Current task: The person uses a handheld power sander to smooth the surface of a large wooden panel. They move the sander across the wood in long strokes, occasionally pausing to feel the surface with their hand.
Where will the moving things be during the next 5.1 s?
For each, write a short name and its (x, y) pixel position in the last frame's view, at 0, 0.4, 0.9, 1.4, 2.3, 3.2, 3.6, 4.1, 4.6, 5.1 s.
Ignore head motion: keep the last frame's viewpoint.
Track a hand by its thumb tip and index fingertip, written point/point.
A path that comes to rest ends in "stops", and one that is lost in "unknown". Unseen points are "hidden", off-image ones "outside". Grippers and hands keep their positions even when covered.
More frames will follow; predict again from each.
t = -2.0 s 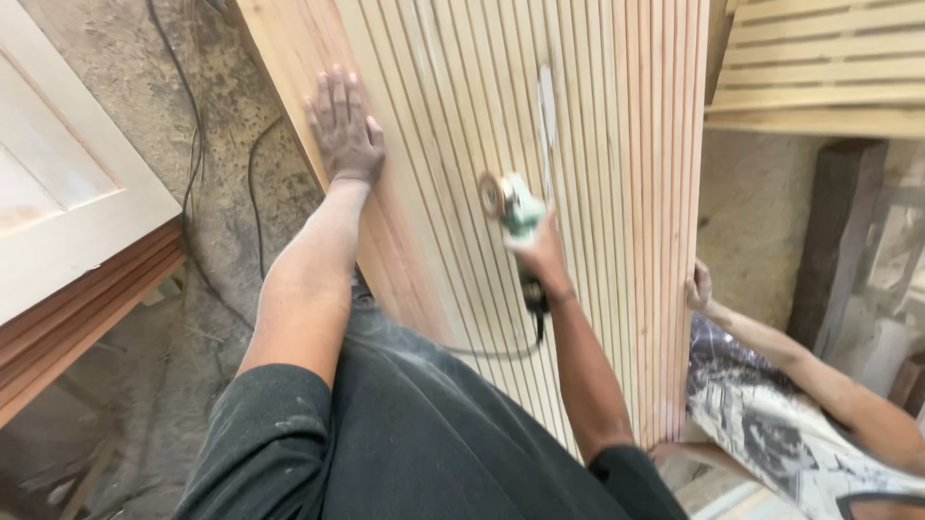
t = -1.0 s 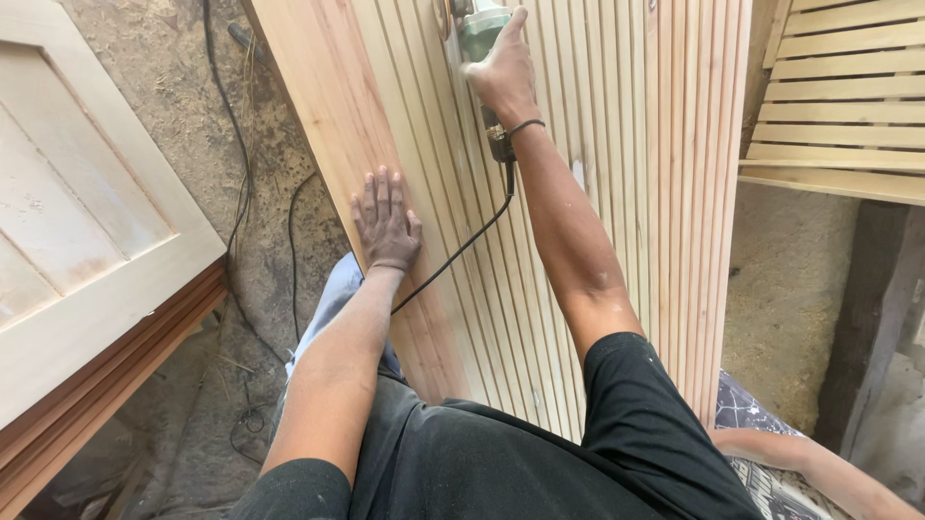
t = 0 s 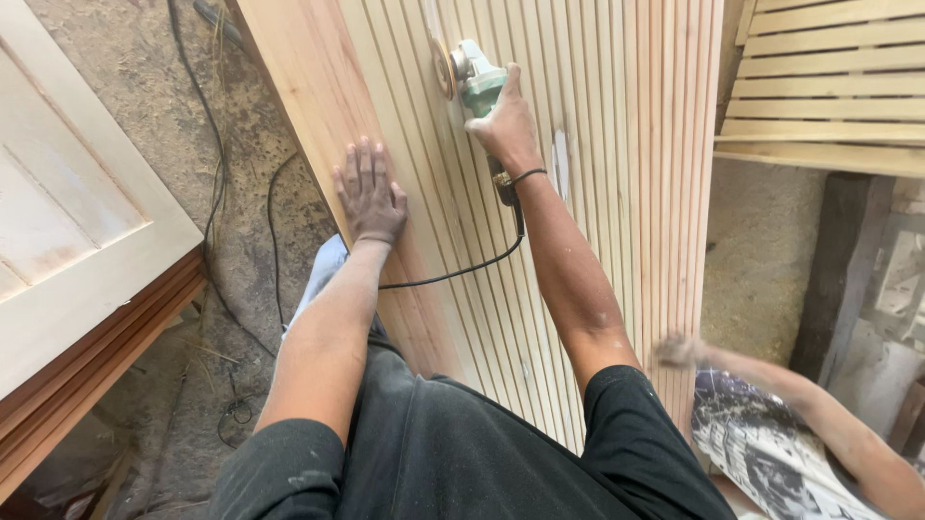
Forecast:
green corded power sander: (484, 95) (499, 179) (520, 273) (526, 329) (471, 43) outside outside outside outside outside
left hand: (394, 187)/(377, 142) (392, 192)/(375, 147) (228, 341)/(198, 336) (273, 375)/(260, 364) (174, 195)/(163, 183) (132, 190)/(134, 188) (108, 222)/(119, 224) (140, 247)/(156, 252) (135, 155)/(137, 152) (152, 151)/(154, 143)
right hand: (476, 119)/(509, 64) (491, 195)/(522, 148) (514, 291)/(540, 249) (516, 343)/(544, 308) (458, 73)/(499, 18) outside outside outside outside (439, 31)/outside

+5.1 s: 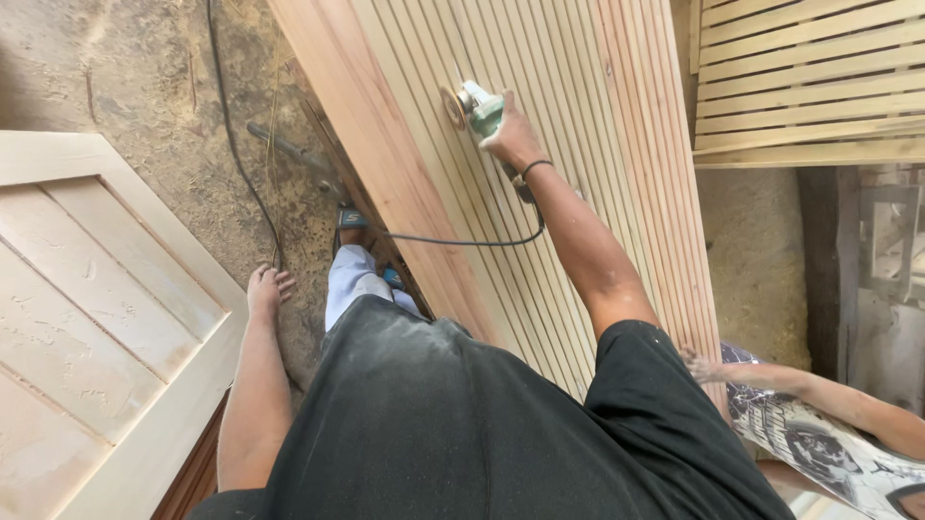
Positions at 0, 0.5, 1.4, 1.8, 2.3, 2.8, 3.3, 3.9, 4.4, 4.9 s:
green corded power sander: (488, 120) (523, 224) (560, 335) (568, 357) (513, 248) (454, 174) (509, 301) (519, 370) (528, 377) (527, 379)
left hand: (274, 266)/(269, 258) (306, 344)/(309, 339) (339, 379)/(341, 376) (337, 350)/(336, 346) (295, 296)/(300, 294) (261, 270)/(247, 260) (370, 179)/(382, 134) (436, 246)/(455, 200) (439, 252)/(451, 208) (489, 267)/(514, 249)
right hand: (486, 148)/(508, 97) (521, 243)/(538, 200) (559, 356)/(574, 317) (559, 374)/(578, 339) (502, 269)/(527, 239) (440, 190)/(458, 167) (495, 298)/(520, 296) (509, 364)/(526, 363) (521, 373)/(537, 362) (523, 369)/(532, 360)

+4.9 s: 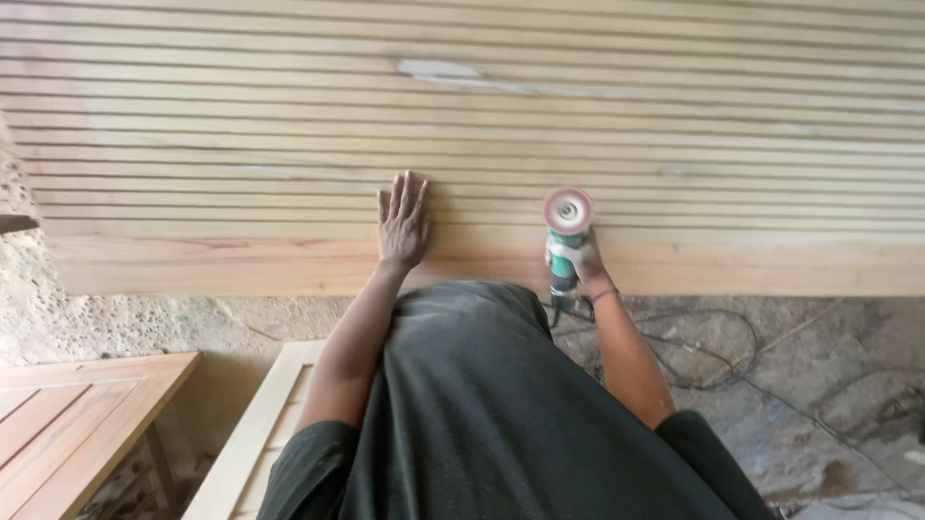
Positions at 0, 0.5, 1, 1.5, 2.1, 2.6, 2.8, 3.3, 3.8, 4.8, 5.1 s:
green corded power sander: (565, 246) (558, 240) (547, 236) (540, 229) (534, 229) (537, 232) (534, 233) (537, 225) (559, 241) (569, 258) (576, 258)
left hand: (426, 211)/(420, 174) (275, 107)/(244, 72) (239, 97)/(197, 75) (243, 97)/(200, 77) (247, 97)/(203, 78) (249, 97)/(205, 77) (250, 96)/(206, 76) (251, 97)/(205, 76) (244, 85)/(191, 66) (365, 234)/(319, 213) (426, 241)/(379, 215)
right hand: (551, 244)/(553, 224) (545, 244)/(546, 219) (532, 233)/(537, 204) (525, 227)/(533, 201) (521, 223)/(528, 196) (524, 224)/(531, 198) (520, 219)/(527, 193) (521, 220)/(527, 197) (549, 229)/(551, 210) (558, 267)/(556, 248) (560, 261)/(560, 232)

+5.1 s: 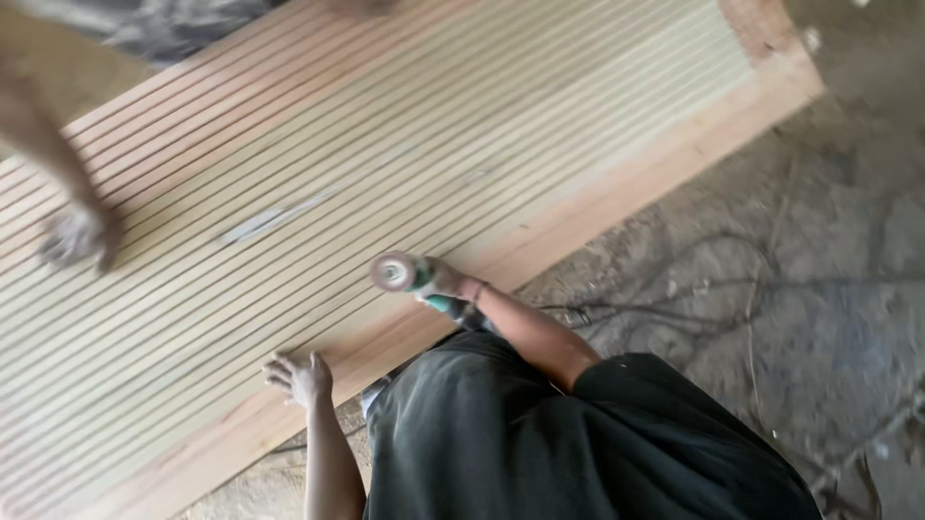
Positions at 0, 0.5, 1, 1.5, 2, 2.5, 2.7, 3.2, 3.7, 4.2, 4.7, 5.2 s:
green corded power sander: (429, 286) (431, 242) (522, 256) (592, 162) (675, 106) (669, 98) (682, 74) outside outside outside outside (684, 16)
left hand: (316, 346)/(268, 349) (372, 338)/(323, 329) (373, 368)/(340, 345) (389, 328)/(345, 335) (476, 239)/(430, 248) (497, 212)/(465, 187) (493, 171)/(459, 158) (484, 142)/(451, 141) stops
right hand: (416, 297)/(401, 275) (415, 245)/(416, 231) (516, 246)/(513, 245) (586, 154)/(580, 157) (669, 102)/(666, 103) (662, 93)/(672, 90) (675, 68)/(684, 68) outside outside outside outside (672, 5)/(702, 28)

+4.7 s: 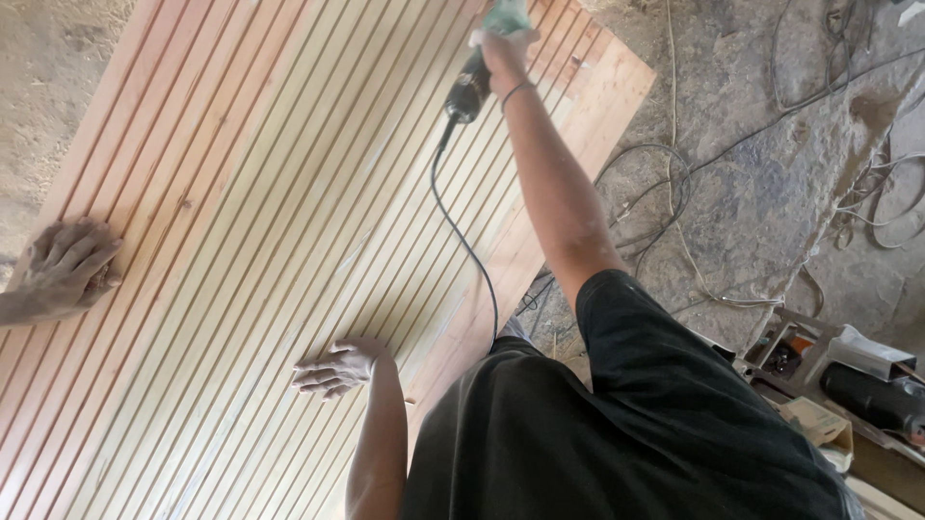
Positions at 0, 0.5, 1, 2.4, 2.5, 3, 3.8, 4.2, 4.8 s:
green corded power sander: (497, 35) (461, 97) (430, 146) (348, 286) (341, 297) (313, 336) (271, 420) (328, 355) (444, 216)
left hand: (323, 343)/(291, 366) (322, 343)/(290, 366) (324, 344)/(291, 368) (282, 476)/(244, 475) (249, 517)/outside outside outside (234, 519)/outside (272, 420)/(244, 410)
right hand: (476, 35)/(519, 22) (440, 99)/(489, 92) (410, 150)/(472, 147) (327, 296)/(397, 282) (320, 306)/(391, 291) (294, 348)/(363, 332) (249, 431)/(321, 403) (309, 362)/(353, 331) (431, 207)/(433, 206)

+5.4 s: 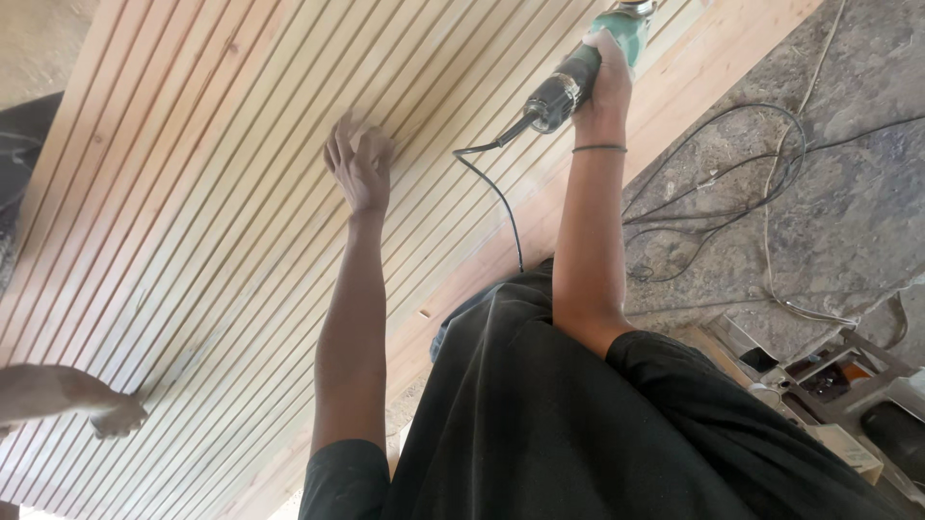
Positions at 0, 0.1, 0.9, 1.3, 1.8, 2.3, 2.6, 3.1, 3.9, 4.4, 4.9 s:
green corded power sander: (604, 48) (620, 36) (649, 25) (636, 32) (641, 34) (645, 36) (638, 35) (636, 35) (413, 108) (384, 181) (369, 196)
left hand: (390, 145)/(382, 136) (399, 127)/(390, 116) (431, 100)/(420, 71) (361, 177)/(322, 161) (278, 217)/(243, 222) (255, 241)/(226, 253) (254, 239)/(224, 251) (262, 236)/(229, 255) (258, 241)/(225, 252) (262, 247)/(230, 253) (260, 254)/(226, 253)
right hand: (592, 36)/(591, 35) (612, 22)/(610, 21) (634, 20)/(650, 14) (623, 29)/(646, 18) (623, 35)/(613, 34) (625, 36)/(618, 34) (625, 34)/(617, 35) (619, 38)/(615, 38) (417, 128)/(409, 69) (390, 200)/(375, 141) (370, 220)/(364, 160)

